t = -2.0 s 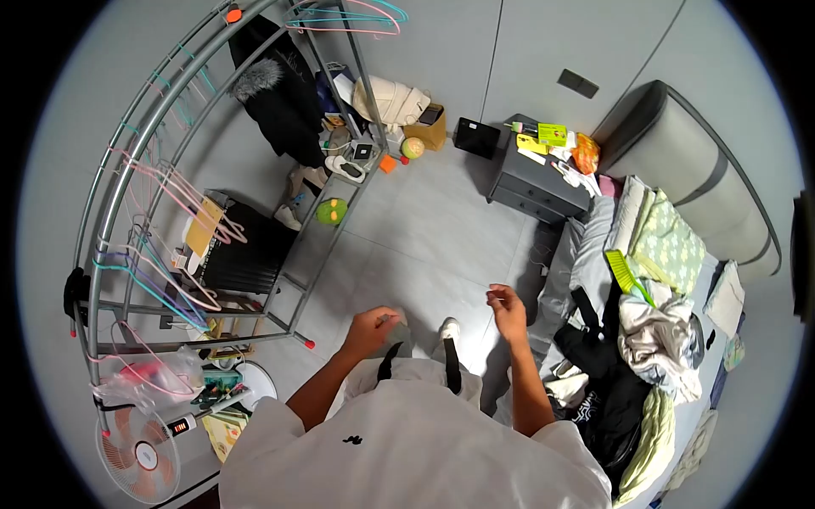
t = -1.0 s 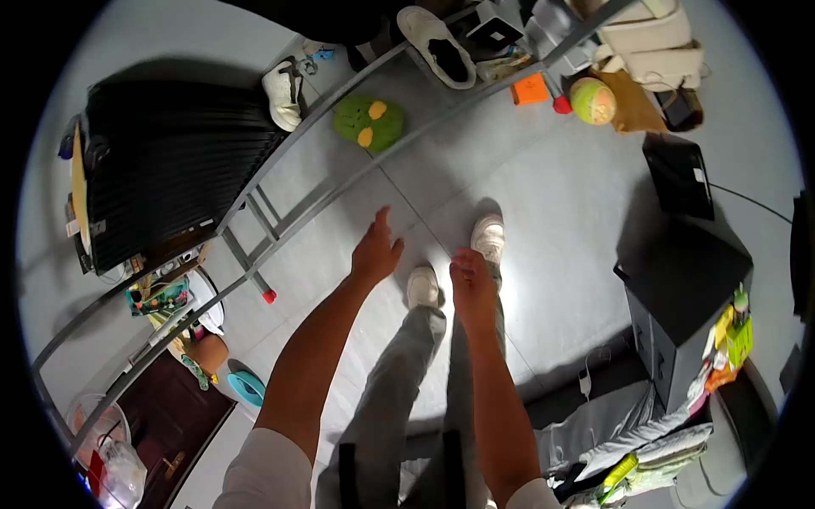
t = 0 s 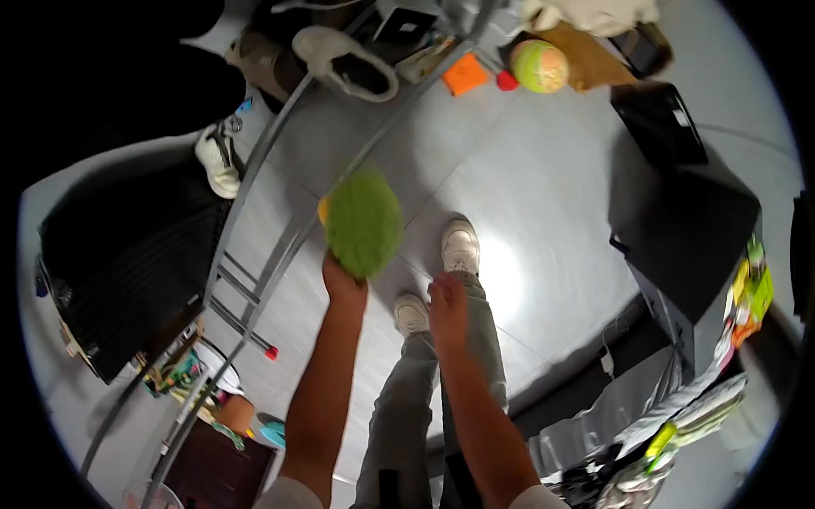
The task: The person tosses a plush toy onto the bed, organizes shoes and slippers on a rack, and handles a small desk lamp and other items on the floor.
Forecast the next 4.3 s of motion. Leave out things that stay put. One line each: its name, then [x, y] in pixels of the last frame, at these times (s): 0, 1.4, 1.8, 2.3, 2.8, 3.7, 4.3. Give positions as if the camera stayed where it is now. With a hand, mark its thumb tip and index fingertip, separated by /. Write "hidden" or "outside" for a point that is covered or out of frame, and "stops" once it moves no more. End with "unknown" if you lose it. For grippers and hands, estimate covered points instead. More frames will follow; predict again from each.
green plush toy: [363, 225] outside hidden hidden hidden hidden hidden
left hand: [331, 237]/[343, 222] outside outside outside unknown
right hand: [429, 287]/[441, 275] outside unknown

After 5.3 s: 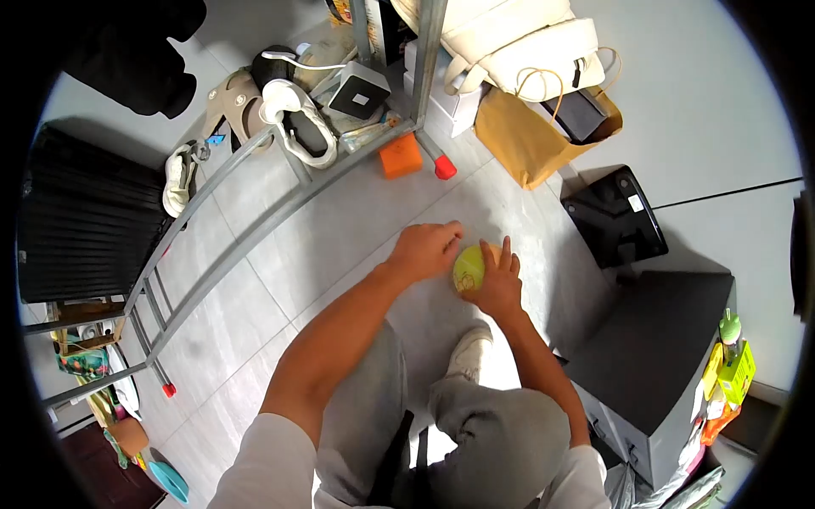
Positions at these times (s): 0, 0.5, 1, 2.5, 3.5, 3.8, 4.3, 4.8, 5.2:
yellow-green and orange ball: [478, 268] [515, 295] [523, 308] hidden [492, 205] stops
small orange box: [400, 157] [400, 157] [400, 157] [396, 153] [444, 223] stops
blue and yellow packet: [367, 135] [367, 135] [367, 135] [367, 135] [367, 135] [360, 138] [386, 128] [365, 125] [370, 118]
left hand: [454, 242]/[456, 236] [400, 237]/[402, 232] [388, 245]/[392, 237] [308, 280]/[298, 251] [354, 272]/[346, 240] [313, 298]/[294, 266] [314, 315]/[299, 276] [313, 312]/[302, 276] [299, 283]/[296, 262]
right hand: [462, 291]/[487, 248] [498, 300]/[530, 265] [507, 305]/[543, 270] [379, 174]/[420, 150] [432, 197]/[449, 171] [347, 149]/[348, 134] [349, 148]/[359, 138] [362, 106]/[355, 106] [365, 151]/[352, 145]

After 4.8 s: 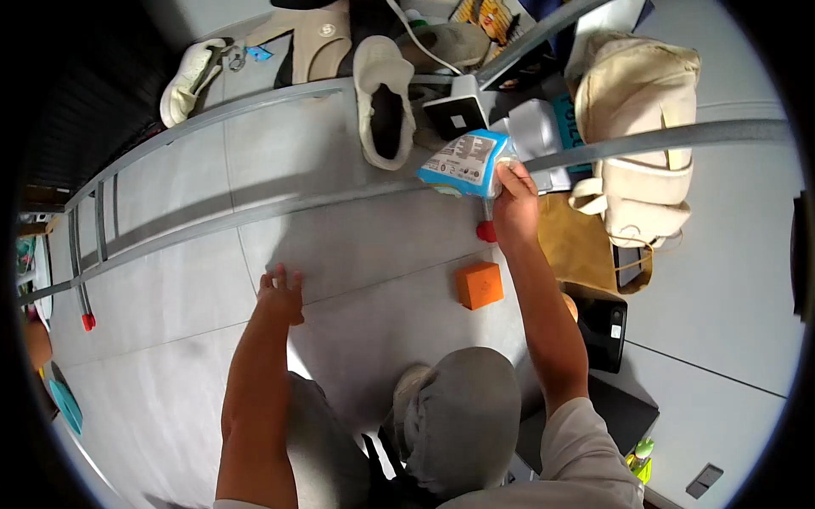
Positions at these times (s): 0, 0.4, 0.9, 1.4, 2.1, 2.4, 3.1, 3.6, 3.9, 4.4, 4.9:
blue and yellow packet: [466, 164] [494, 177] [436, 242] [423, 236] stops
white sneaker: [383, 102] [383, 102] [383, 102] [383, 102] [391, 111] [392, 110] [338, 111] [351, 90] [366, 98] [336, 69] [338, 62]
left hand: [301, 321]/[297, 272] [303, 291]/[305, 261] [224, 298]/[230, 268] [273, 263]/[283, 227] [284, 284]/[288, 246] [277, 248]/[277, 214] [227, 199]/[234, 167] [201, 125]/[199, 89] [200, 164]/[206, 108] stops
right hand: [502, 164]/[494, 159] [499, 232]/[496, 222] [432, 274]/[431, 253] [363, 165]/[372, 139] [411, 133]/[422, 139] [415, 124]/[422, 133] [371, 110]/[380, 121] [364, 91]/[376, 102] [369, 101]/[393, 110] [295, 80]/[294, 58] [233, 61]/[227, 41]

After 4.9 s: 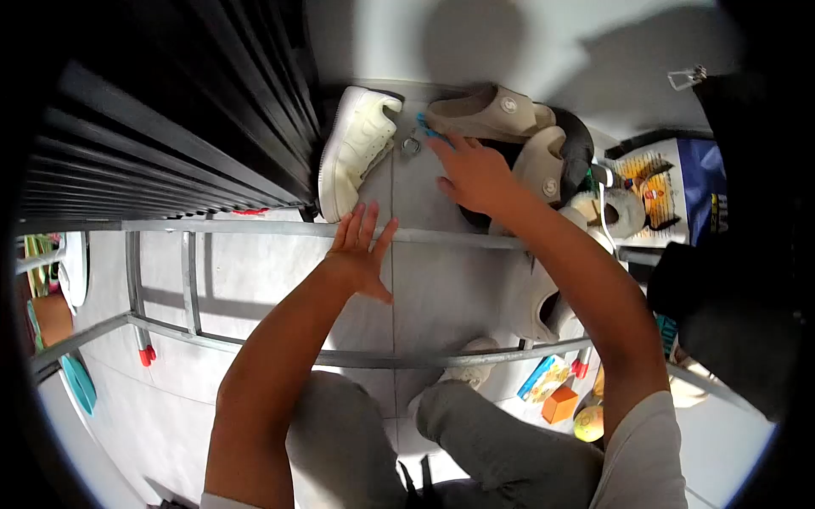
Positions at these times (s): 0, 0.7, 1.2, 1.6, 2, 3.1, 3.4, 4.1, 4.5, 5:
white sneaker: [545, 286] [545, 286] [545, 286] [545, 286] [545, 286] [545, 286] [545, 286] [545, 286] [562, 282] [554, 280]
small blue wrapper: [428, 126] [428, 126] [413, 158] hidden hidden [291, 281] [292, 296] [328, 322] stops
small grey plastic clip: [410, 146] [408, 185] [407, 199] [407, 199] [405, 204] [235, 299] [238, 306] hidden hidden hidden
right hand: [445, 181]/[437, 141] [413, 194]/[407, 161] [423, 175]/[423, 160] [435, 173]/[438, 158] [416, 208]/[422, 190] [297, 294]/[293, 267] [299, 311]/[297, 278] [379, 278]/[378, 255] [586, 257]/[599, 260] [579, 299]/[587, 297]

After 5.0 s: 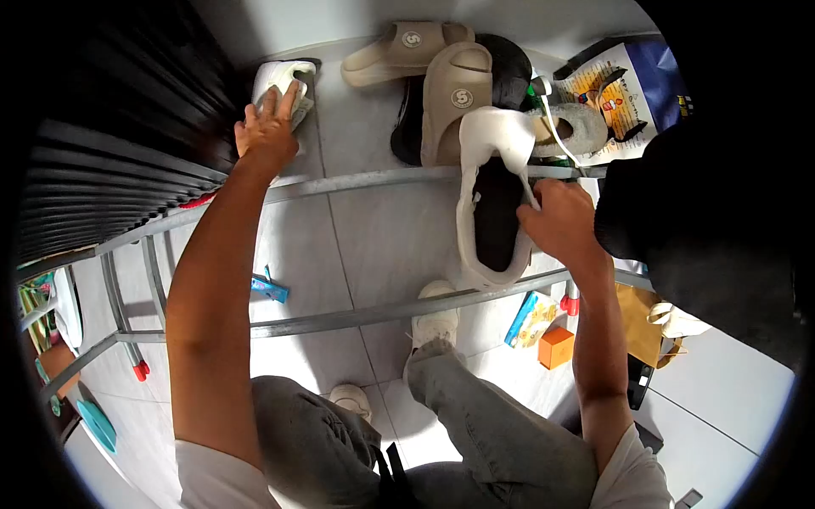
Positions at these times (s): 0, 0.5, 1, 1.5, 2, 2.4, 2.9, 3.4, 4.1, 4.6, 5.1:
white sneaker: [495, 196] [413, 176] [401, 126] [408, 129] [418, 133] [434, 140] [476, 73] [404, 93] [391, 101] [372, 117] [379, 127]
white sneaker: [280, 104] [278, 103] [282, 104] [285, 122] [280, 128] [327, 81] [310, 83] [270, 110] [270, 115] [262, 114] [272, 127]
left hand: [284, 139]/[295, 86] [274, 145]/[297, 98] [292, 118]/[308, 89] [294, 89]/[298, 88] [288, 79]/[294, 78] [292, 67]/[310, 61] [323, 82]/[315, 60] [288, 102]/[280, 86] [286, 144]/[271, 127] [283, 163]/[270, 130] [219, 223]/[195, 212]
right hand: [527, 210]/[539, 208] [453, 166]/[460, 161] [427, 122]/[436, 122] [435, 127]/[442, 126] [445, 136]/[452, 144] [461, 140]/[466, 144] [508, 73]/[517, 76] [436, 85]/[432, 94] [418, 96]/[417, 104] [399, 108]/[402, 121] [403, 121]/[407, 124]

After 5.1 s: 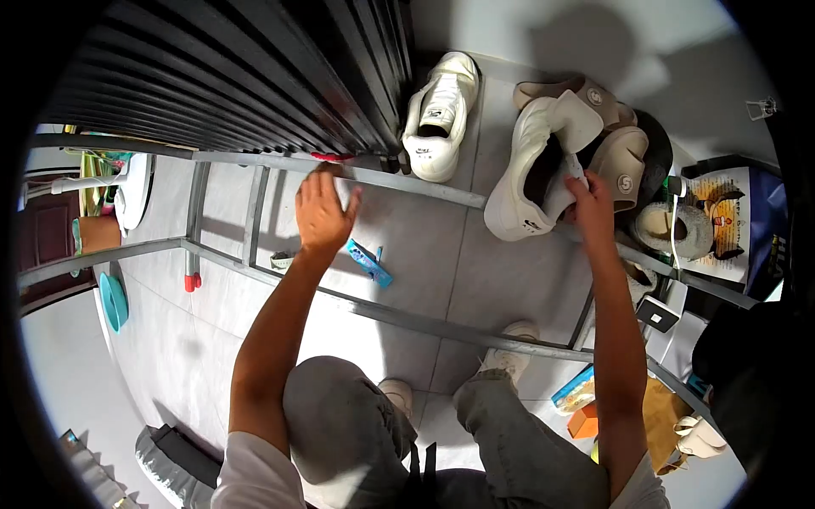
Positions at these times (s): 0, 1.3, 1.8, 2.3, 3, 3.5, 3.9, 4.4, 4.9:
white sneaker: [539, 167] [536, 169] [538, 132] [497, 133] [490, 124] [497, 120] [496, 128] stops
left hand: [356, 190]/[335, 169] [330, 167]/[349, 171] [440, 175]/[428, 155] [447, 171]/[436, 162] [468, 178]/[477, 161] [509, 181]/[500, 133] [485, 144]/[492, 123] [502, 136]/[492, 133] [481, 143]/[502, 128]
right hand: [568, 175]/[568, 178] [567, 175]/[567, 183] [570, 133]/[575, 130] [519, 133]/[527, 138] [494, 81]/[514, 69] [524, 142]/[516, 128] [523, 132]/[526, 121] [507, 128]/[507, 124] [513, 167]/[530, 145]

